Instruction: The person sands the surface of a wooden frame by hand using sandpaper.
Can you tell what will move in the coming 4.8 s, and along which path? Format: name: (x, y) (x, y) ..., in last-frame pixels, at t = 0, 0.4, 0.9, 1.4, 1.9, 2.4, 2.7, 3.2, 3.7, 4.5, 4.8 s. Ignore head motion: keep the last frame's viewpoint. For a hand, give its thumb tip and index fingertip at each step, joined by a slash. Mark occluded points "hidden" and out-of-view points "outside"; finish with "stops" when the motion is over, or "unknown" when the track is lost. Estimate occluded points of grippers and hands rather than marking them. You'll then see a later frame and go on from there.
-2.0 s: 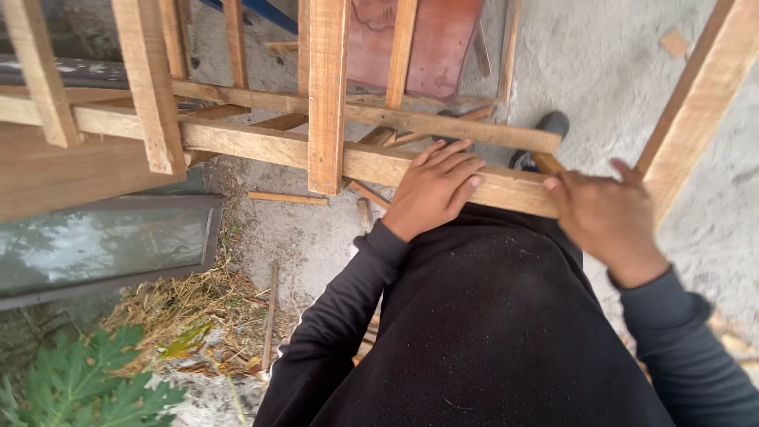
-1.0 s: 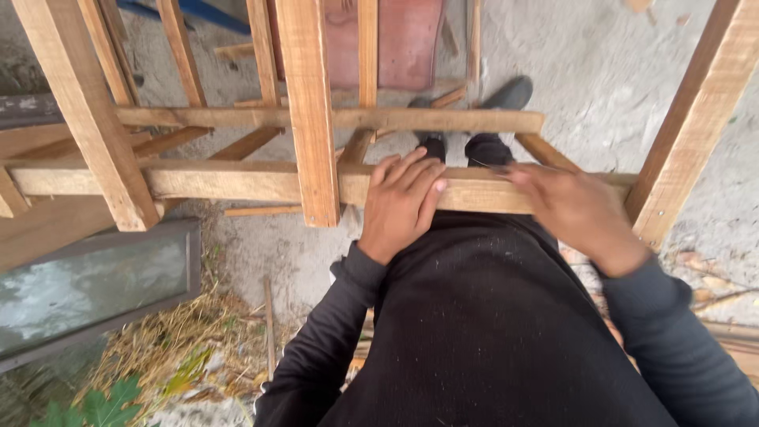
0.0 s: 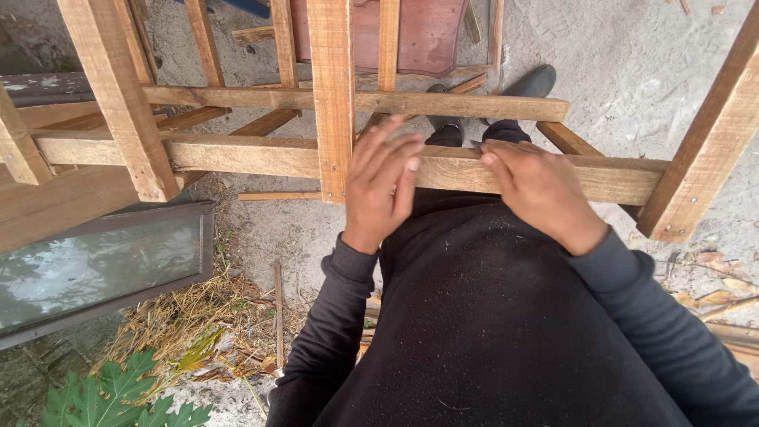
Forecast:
small folded brown sandpaper: (478, 147) (457, 156) (400, 149) (371, 147) (366, 148) (378, 140) (377, 139) (374, 141) (380, 140) (377, 145) (386, 145)
left hand: (416, 158)/(422, 147) (367, 165)/(380, 127) (349, 153)/(354, 110) (348, 146)/(351, 107) (345, 142)/(348, 105) (344, 141)/(346, 100) (346, 139)/(346, 100) (341, 136)/(346, 97) (345, 142)/(345, 103) stops
right hand: (496, 161)/(490, 155) (468, 171)/(463, 159) (415, 162)/(407, 150) (380, 160)/(368, 146) (374, 158)/(364, 150) (397, 156)/(382, 146) (367, 154)/(355, 148) (388, 158)/(366, 144) (369, 160)/(356, 150) (381, 159)/(365, 148) (375, 156)/(364, 149)

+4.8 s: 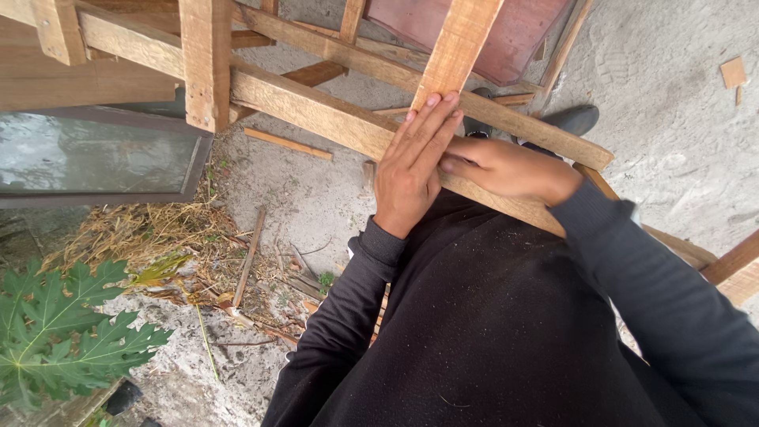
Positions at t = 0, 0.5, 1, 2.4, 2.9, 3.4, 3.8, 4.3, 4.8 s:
small folded brown sandpaper: (458, 159) (461, 150) (453, 161) (499, 173) (556, 192) (556, 191) (596, 206) (620, 211) (617, 208)
left hand: (432, 145)/(457, 110) (434, 142)/(454, 105) (433, 143)/(454, 110) (494, 182)/(490, 155) (550, 199)/(540, 175) (556, 201)/(543, 185) (561, 199)/(545, 186) (560, 208)/(556, 187) (551, 220)/(570, 185)
right hand: (445, 167)/(430, 153) (445, 177)/(433, 146) (444, 179)/(434, 161) (509, 206)/(494, 171) (573, 217)/(558, 191) (575, 214)/(557, 192) (607, 225)/(593, 209) (632, 233)/(611, 206) (629, 233)/(620, 210)

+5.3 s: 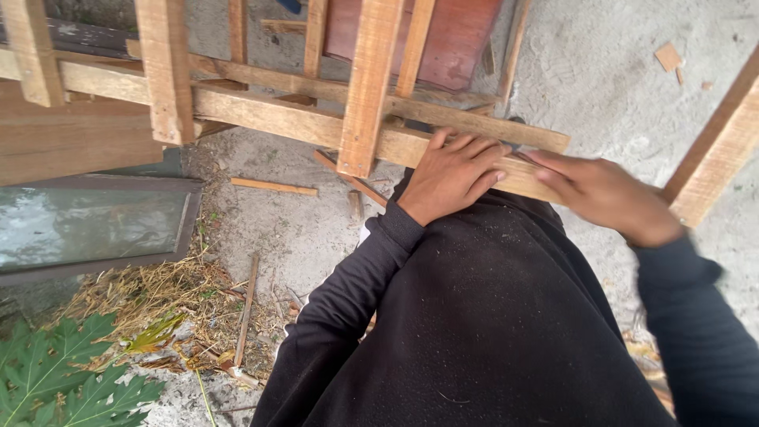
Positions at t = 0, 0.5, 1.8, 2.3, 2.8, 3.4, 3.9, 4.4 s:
small folded brown sandpaper: (527, 157) (530, 158) (496, 147) (487, 144) (459, 142) (437, 138) (394, 136) (387, 134)
left hand: (501, 174)/(503, 147) (509, 181)/(502, 149) (486, 183)/(482, 130) (469, 164)/(465, 125) (413, 145)/(418, 127) (375, 138)/(399, 124) (369, 130)/(389, 104) (354, 119)/(362, 83)
right hand: (536, 178)/(523, 156) (536, 169)/(535, 154) (515, 160)/(503, 148) (510, 162)/(492, 153) (474, 158)/(456, 145) (453, 155)/(442, 145) (413, 154)/(397, 136) (399, 144)/(390, 137)

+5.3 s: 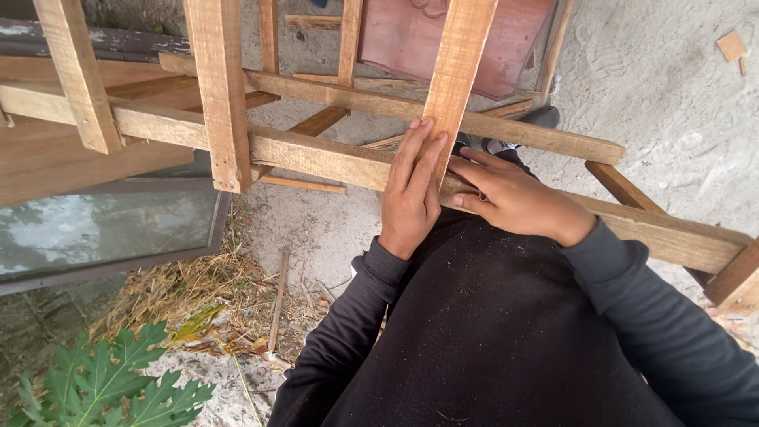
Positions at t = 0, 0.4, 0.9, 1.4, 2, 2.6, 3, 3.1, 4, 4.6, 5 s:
small folded brown sandpaper: (460, 177) (494, 173) (461, 170) (433, 179) (487, 186) (535, 189) (509, 179) (582, 194) (452, 189) (517, 186) (591, 193)
left hand: (428, 166)/(441, 132) (427, 165)/(441, 128) (417, 168)/(432, 132) (415, 172)/(428, 134) (419, 175)/(437, 138) (421, 170)/(450, 134) (424, 168)/(452, 131) (426, 167)/(452, 130) (438, 180)/(460, 148) (497, 199)/(507, 170) (556, 200)/(554, 181)
right hand: (451, 204)/(442, 164) (487, 201)/(483, 159) (474, 194)/(474, 173) (434, 193)/(441, 179) (498, 204)/(497, 191) (532, 205)/(532, 199) (526, 199)/(515, 183) (578, 209)/(571, 188) (445, 199)/(441, 182) (522, 209)/(511, 181) (605, 220)/(593, 198)

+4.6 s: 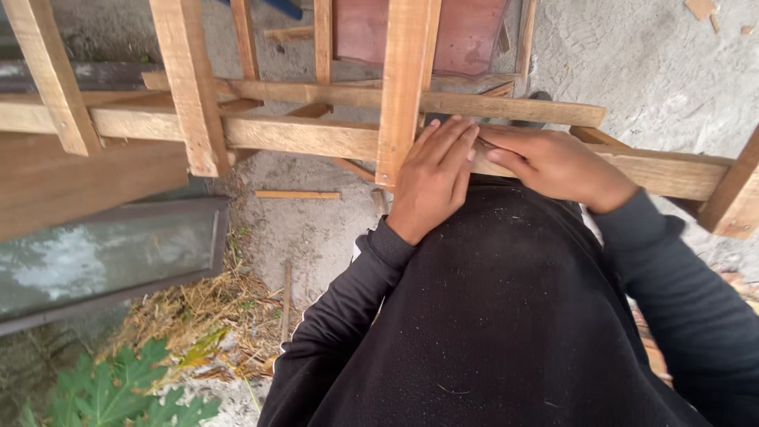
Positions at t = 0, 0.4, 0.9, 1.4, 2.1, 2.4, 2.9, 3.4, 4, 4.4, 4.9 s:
small folded brown sandpaper: (485, 142) (563, 149) (619, 157) (582, 147) (544, 140) (459, 133) (426, 136) (413, 135) (492, 135) (574, 139) (567, 147)
left hand: (468, 159)/(473, 129) (524, 152)/(520, 135) (540, 148)/(528, 140) (544, 148)/(532, 139) (510, 158)/(504, 145) (413, 142)/(410, 111) (393, 132)/(386, 85) (393, 129)/(387, 83) (473, 146)/(470, 103) (502, 148)/(498, 121) (520, 171)/(515, 137)
right hand: (491, 163)/(479, 141) (580, 172)/(568, 155) (627, 177)/(618, 150) (595, 163)/(579, 151) (563, 162)/(544, 139) (474, 150)/(460, 132) (435, 148)/(432, 142) (417, 151)/(408, 129) (502, 147)/(488, 126) (580, 157)/(569, 138) (582, 151)/(579, 154)

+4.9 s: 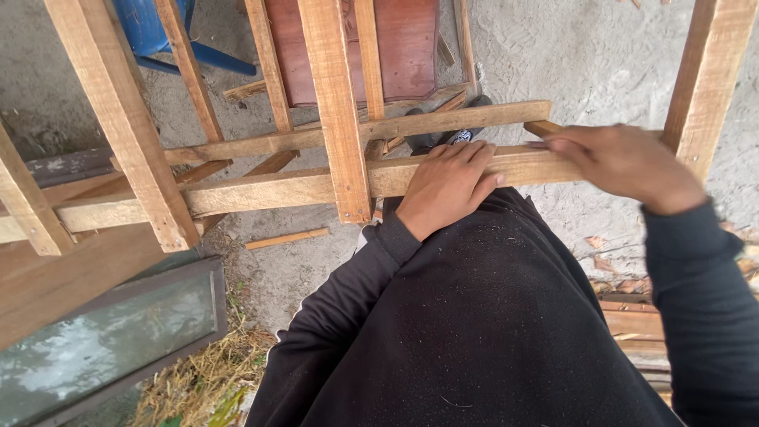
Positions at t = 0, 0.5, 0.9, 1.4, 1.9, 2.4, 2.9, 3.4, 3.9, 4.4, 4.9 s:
small folded brown sandpaper: (537, 145) (556, 145) (542, 130) (554, 132) (547, 130) (548, 127) (520, 135) (534, 130) (497, 134) stops
left hand: (499, 177)/(488, 146) (513, 167)/(499, 154) (506, 143)/(496, 127) (492, 136)/(486, 132) (476, 142)/(479, 134) (480, 144)/(483, 133) (485, 140)/(485, 130) (486, 138)/(485, 125) (486, 141)/(486, 129) (486, 135)/(483, 129) (489, 132)/(485, 117)
right hand: (551, 147)/(550, 149) (570, 140)/(564, 154) (561, 140)/(548, 138) (551, 147)/(539, 121) (556, 137)/(541, 135) (550, 134)/(543, 140) (529, 138)/(515, 133) (550, 135)/(537, 129) (521, 149)/(504, 131) (522, 146)/(503, 133) (527, 124)/(504, 131)

